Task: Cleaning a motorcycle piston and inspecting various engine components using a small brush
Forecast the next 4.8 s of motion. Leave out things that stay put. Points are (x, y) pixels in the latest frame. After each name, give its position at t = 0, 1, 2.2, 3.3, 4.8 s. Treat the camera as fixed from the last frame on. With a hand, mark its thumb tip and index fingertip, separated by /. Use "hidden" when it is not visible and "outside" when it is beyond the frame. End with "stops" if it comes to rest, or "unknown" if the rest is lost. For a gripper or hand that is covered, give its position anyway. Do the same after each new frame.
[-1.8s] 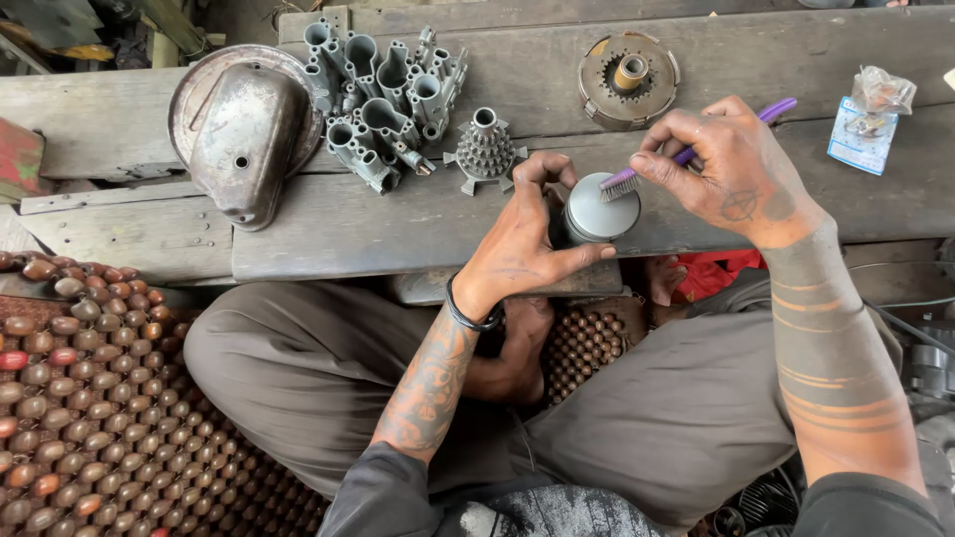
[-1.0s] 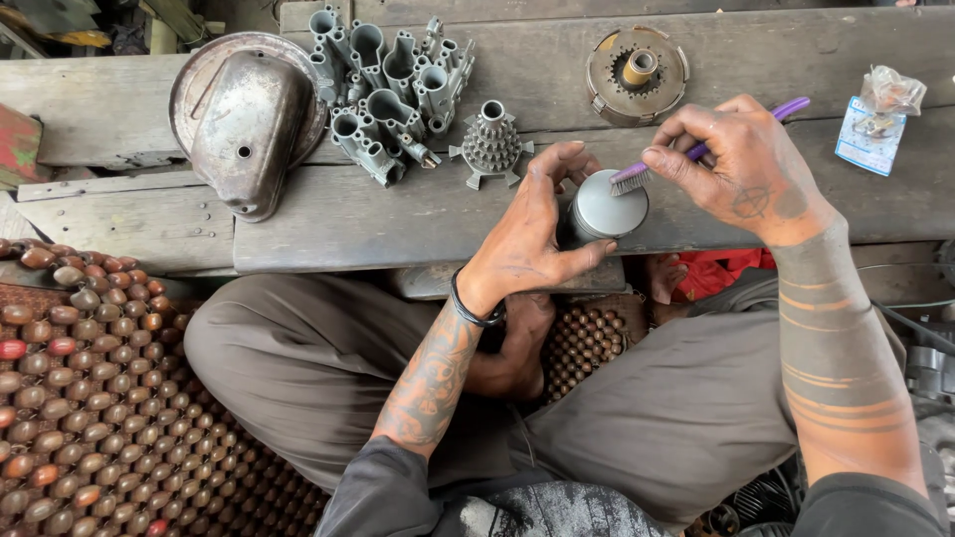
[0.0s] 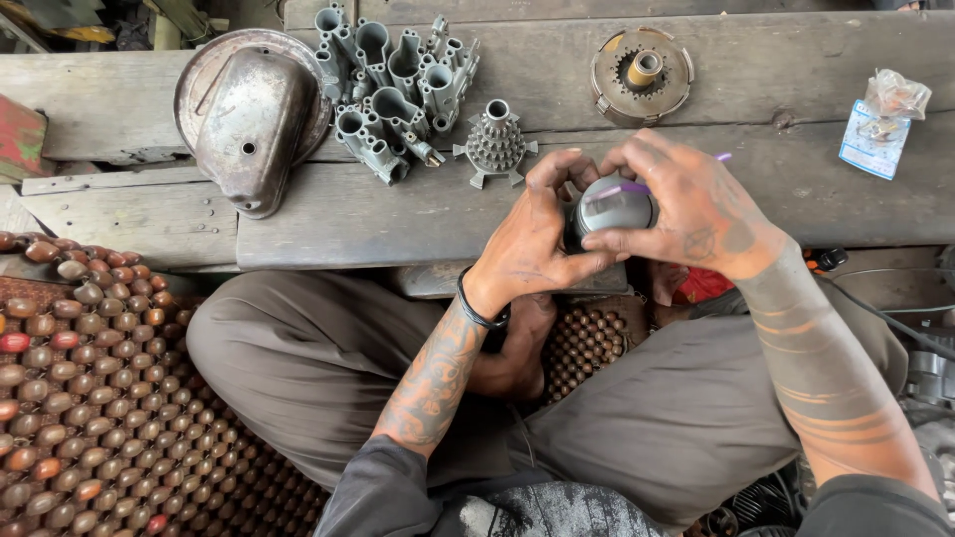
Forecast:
purple-handled small brush: (657, 183) (659, 193) (686, 195) (714, 201) (686, 159)
left hand: (613, 256)/(574, 151) (595, 262)/(568, 140) (602, 242)/(569, 147) (592, 239)/(571, 133) (603, 259)/(593, 143)
right hand: (590, 245)/(603, 180) (601, 241)/(602, 171) (638, 240)/(627, 179) (667, 243)/(634, 181) (655, 183)/(641, 130)

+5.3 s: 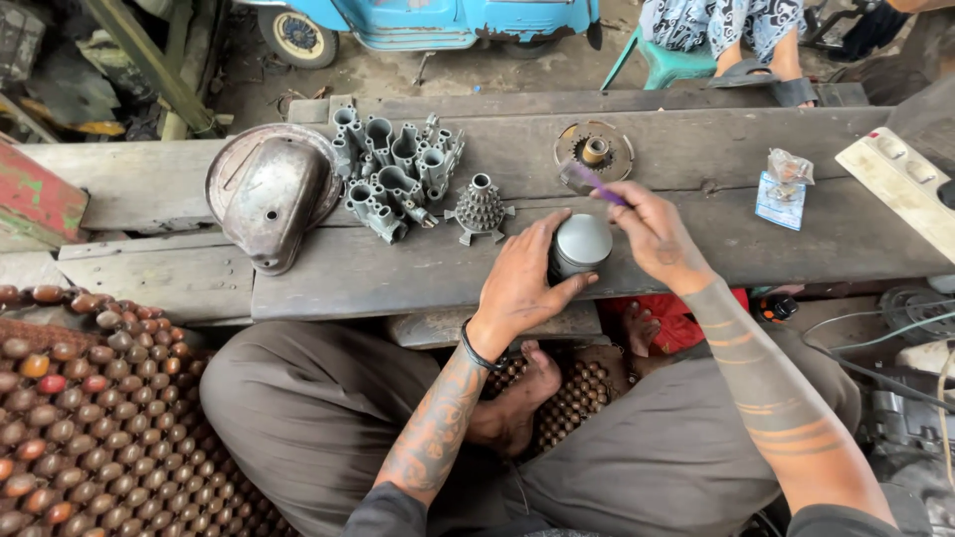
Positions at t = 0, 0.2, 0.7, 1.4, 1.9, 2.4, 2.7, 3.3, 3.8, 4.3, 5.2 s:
purple-handled small brush: (612, 195) (649, 191) (652, 204) (653, 218) (647, 225) (655, 220) (656, 227) (679, 208) (665, 220) (652, 231) (675, 210)
right hand: (618, 210)/(599, 193) (656, 204)/(633, 184) (658, 212)/(634, 189) (647, 221)/(621, 207) (622, 234)/(617, 221) (630, 229)/(627, 221) (635, 238)/(623, 224) (655, 217)/(644, 205) (636, 229)/(630, 216) (628, 241)/(616, 225) (645, 218)/(639, 208)

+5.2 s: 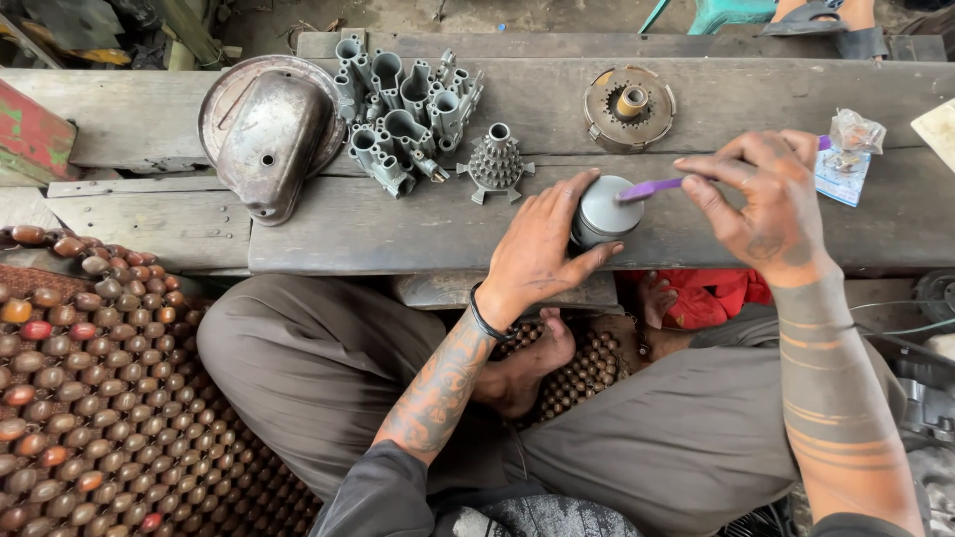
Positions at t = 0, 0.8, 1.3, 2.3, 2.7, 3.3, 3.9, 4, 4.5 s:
purple-handled small brush: (716, 173) (719, 170) (699, 184) (685, 193) (700, 179) (679, 197) (703, 176) (682, 197) (713, 171)
right hand: (681, 182)/(675, 170) (683, 179)/(678, 165) (663, 193)/(657, 179) (654, 202)/(646, 188) (664, 189)/(658, 176) (649, 207)/(640, 192) (668, 183)/(664, 172) (650, 204)/(642, 189) (678, 178)/(674, 168)

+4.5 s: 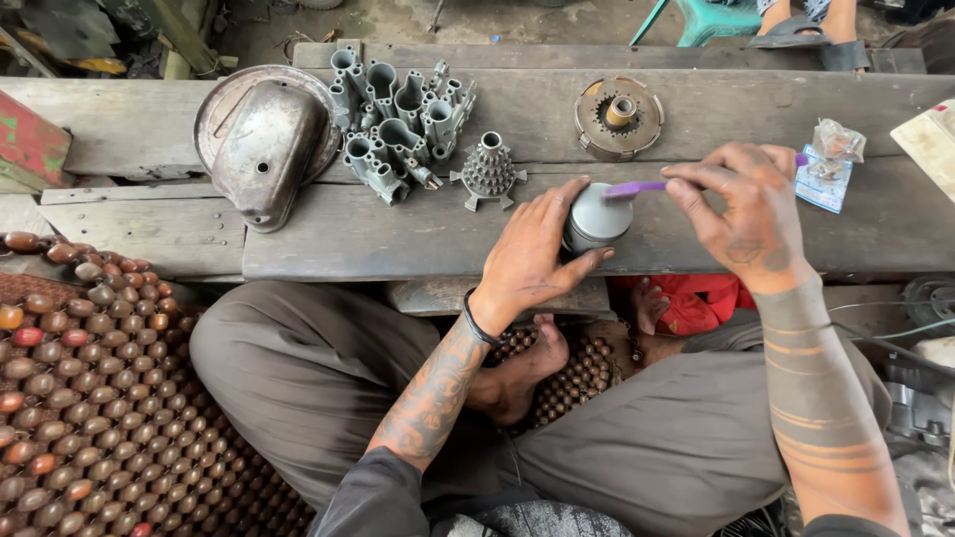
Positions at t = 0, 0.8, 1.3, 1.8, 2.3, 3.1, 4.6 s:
purple-handled small brush: (701, 179) (699, 180) (671, 207) (712, 177) (685, 201) (685, 200) (575, 171)
silver motorcycle piston: (598, 216) (599, 216) (597, 216) (597, 215) (599, 215) (597, 216) (476, 235)
left hand: (607, 256)/(584, 178) (605, 260)/(588, 178) (603, 260)/(587, 178) (606, 255)/(583, 177) (607, 257)/(584, 177) (607, 255)/(581, 178) (459, 276)/(468, 195)
right hand: (668, 186)/(663, 176) (666, 188)/(663, 180) (634, 214)/(639, 203) (677, 190)/(690, 182) (651, 217)/(663, 203) (649, 214)/(659, 202) (551, 188)/(564, 178)

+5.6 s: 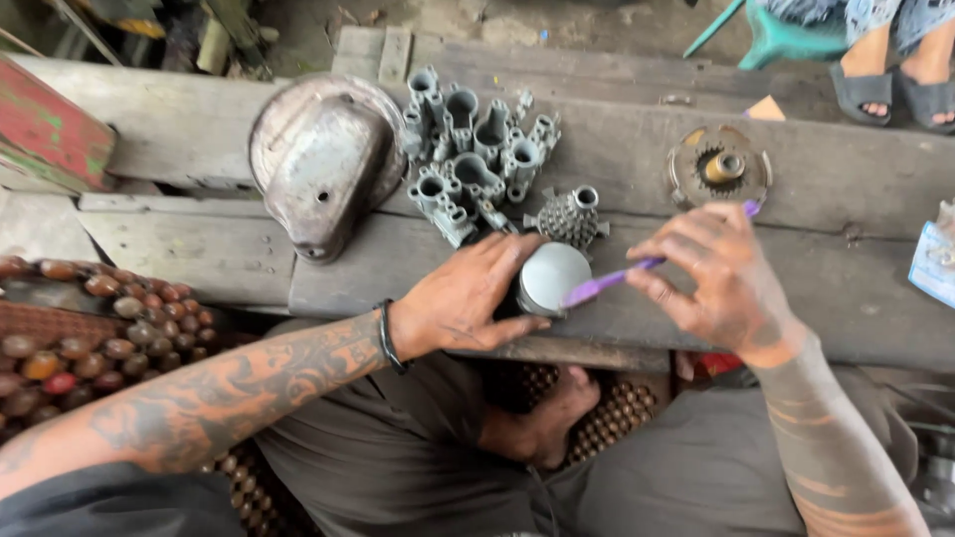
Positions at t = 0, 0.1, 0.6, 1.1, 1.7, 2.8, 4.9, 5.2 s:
purple-handled small brush: (657, 260) (681, 239) (733, 204) (804, 131) (745, 149) (780, 154) hidden (639, 164)
silver motorcycle piston: (554, 279) (552, 281) (554, 282) (559, 298) (564, 301) (573, 294) (593, 306) (599, 316)
round clutch plate assembly with brass hub: (719, 170) (719, 170) (719, 170) (719, 170) (719, 170) (719, 170) (624, 193) (590, 206)
left hand: (541, 323)/(542, 237) (540, 326)/(545, 239) (544, 326)/(545, 243) (544, 340)/(554, 257) (546, 343)/(560, 261) (555, 339)/(563, 255) (562, 348)/(576, 263) (560, 354)/(587, 274)
right hand: (630, 279)/(634, 260) (648, 251)/(655, 238) (703, 204)/(713, 201) (768, 147)/(785, 136) (720, 168)/(740, 141) (683, 211)/(775, 115) (641, 167)/(672, 170) (615, 190)/(620, 171)

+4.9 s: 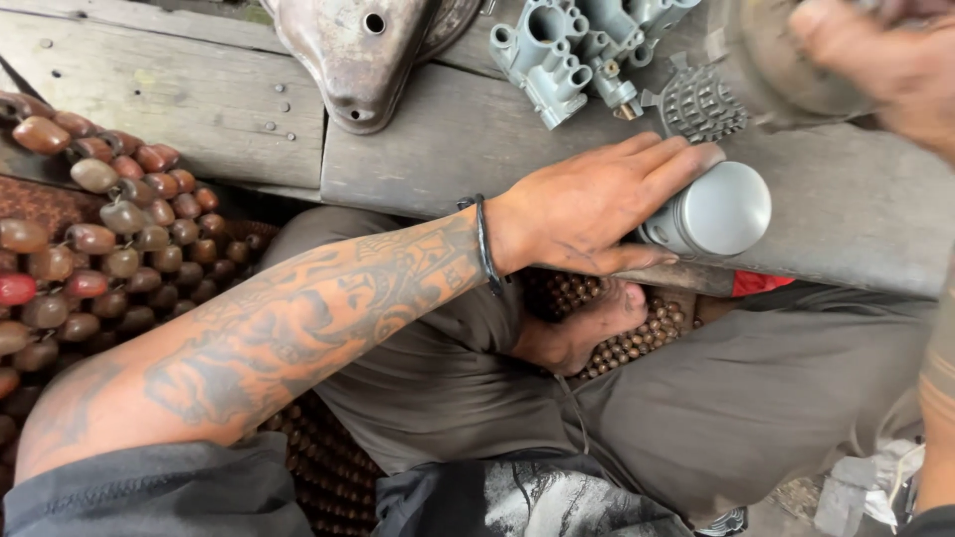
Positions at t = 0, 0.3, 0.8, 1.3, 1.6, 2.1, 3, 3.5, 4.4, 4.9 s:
purple-handled small brush: hidden (838, 4) outside (948, 103) (912, 111) outside outside outside outside (845, 206)
silver motorcycle piston: (716, 210) (722, 224) (695, 219) (682, 204) (674, 197) (674, 204) (671, 204) (665, 203) (672, 200) (673, 198)
round clutch plate assembly with brass hub: (791, 52) (771, 61) (779, 37) stops
left hand: (650, 256)/(716, 148) (647, 263)/(727, 166) (629, 262)/(702, 162) (635, 252)/(680, 153) (637, 245)/(678, 148) (637, 253)/(668, 154) (634, 251)/(666, 147) (628, 253)/(661, 150) (634, 254)/(668, 147) (634, 250)/(666, 143)
right hand: (802, 16)/(850, 27) (778, 45)/(801, 13) (859, 17)/outside (933, 152)/(905, 117) (887, 171)/(877, 148) outside (942, 216)/(944, 199) (927, 207)/(909, 199) outside (859, 224)/(857, 190)

